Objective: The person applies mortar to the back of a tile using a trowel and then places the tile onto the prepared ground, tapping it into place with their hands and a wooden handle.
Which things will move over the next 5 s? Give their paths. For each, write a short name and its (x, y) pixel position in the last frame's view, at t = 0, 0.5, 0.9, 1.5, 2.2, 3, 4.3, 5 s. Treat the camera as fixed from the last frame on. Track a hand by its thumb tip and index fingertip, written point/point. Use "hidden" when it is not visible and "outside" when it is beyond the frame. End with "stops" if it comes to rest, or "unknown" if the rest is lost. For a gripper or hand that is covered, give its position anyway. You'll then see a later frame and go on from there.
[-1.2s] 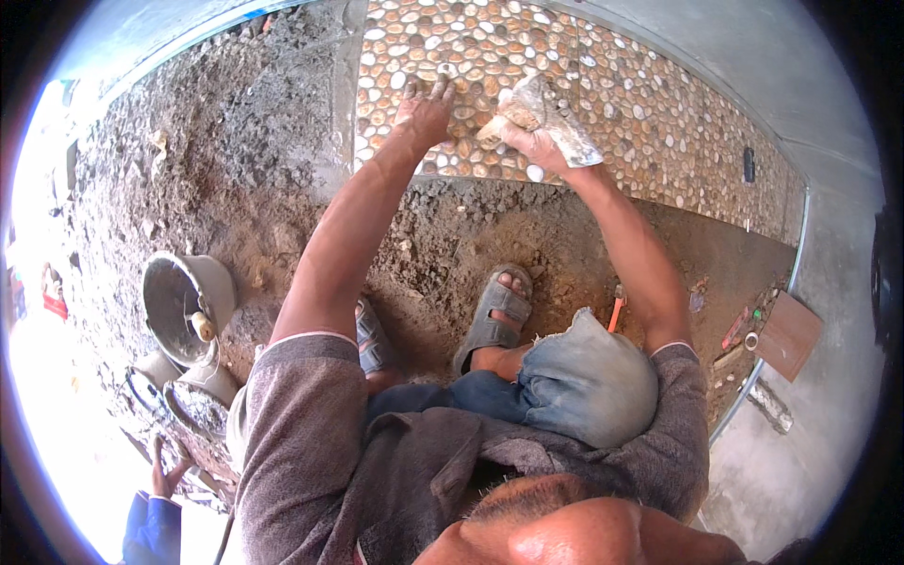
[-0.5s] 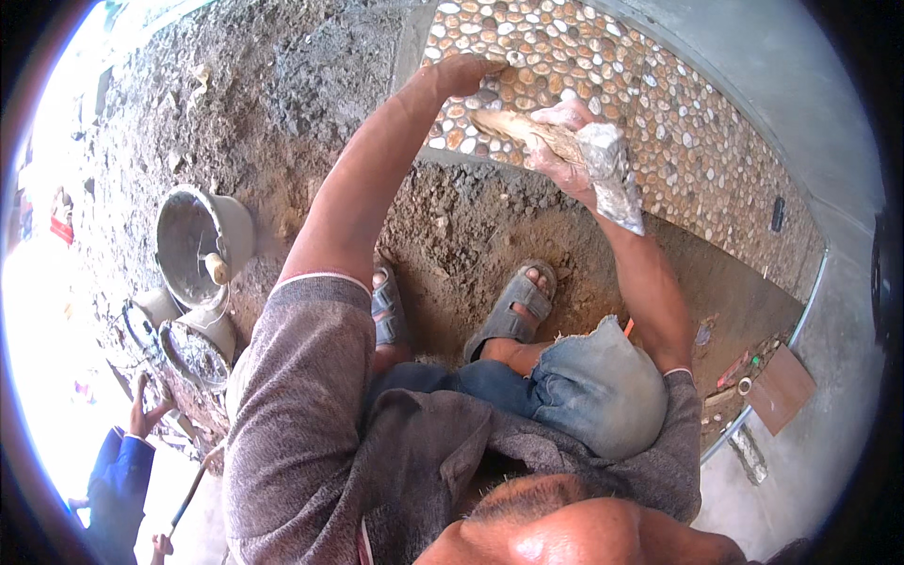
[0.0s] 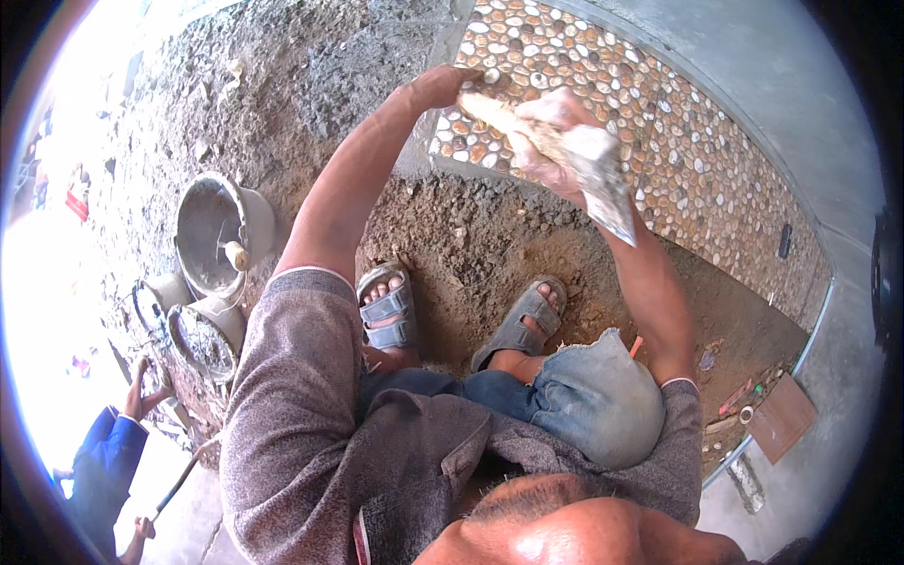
wooden-handled hatchet: (568, 153) (541, 135) (557, 148) (543, 152) (589, 147) (577, 167) (563, 19) outside
left hand: (458, 89)/(487, 74) (451, 87)/(485, 75) (452, 89)/(485, 77) (450, 91)/(484, 74) (455, 95)/(488, 76) (492, 140)/(513, 101) (493, 139)/(487, 95) (498, 131)/(492, 98)
right hand: (518, 147)/(522, 114) (502, 146)/(509, 120) (502, 161)/(507, 130) (514, 159)/(527, 137) (556, 146)/(564, 134) (557, 166)/(569, 155) (534, 16)/outside outside

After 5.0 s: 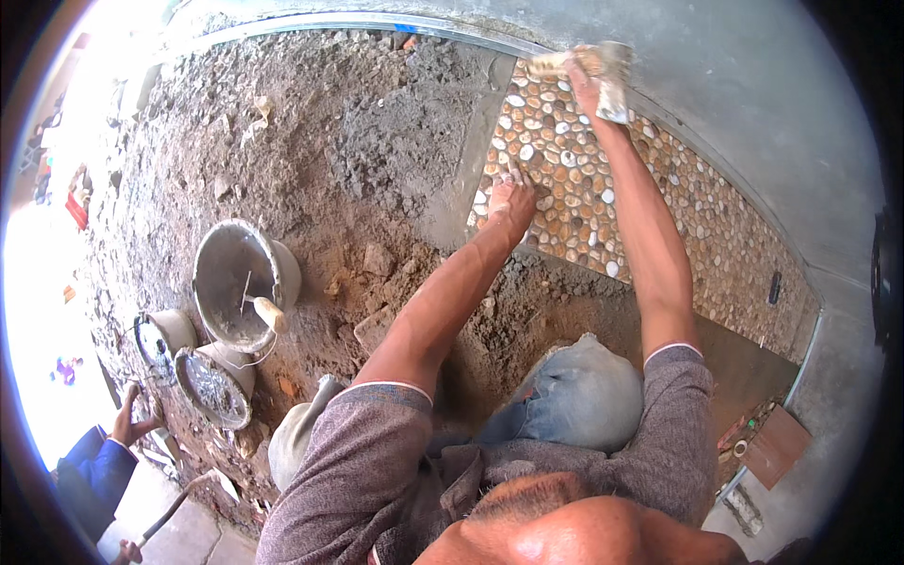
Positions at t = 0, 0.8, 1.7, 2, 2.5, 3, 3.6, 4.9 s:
wooden-handled hatchet: (593, 68) (603, 96) (600, 159) (599, 290) (590, 372) (590, 366) (590, 366) hidden
left hand: (524, 203)/(521, 170) (527, 196)/(522, 174) (522, 204)/(518, 168) (515, 211)/(522, 171) (537, 220)/(555, 178) (546, 211)/(561, 162) (543, 214)/(563, 166) (551, 217)/(558, 166)
right hand: (563, 57)/(571, 48) (575, 92)/(584, 83) (581, 157)/(589, 147) (596, 309)/(604, 308) (600, 374)/(611, 371) (610, 145)/(650, 107) (677, 145)/(701, 137) (658, 243)/(657, 243)

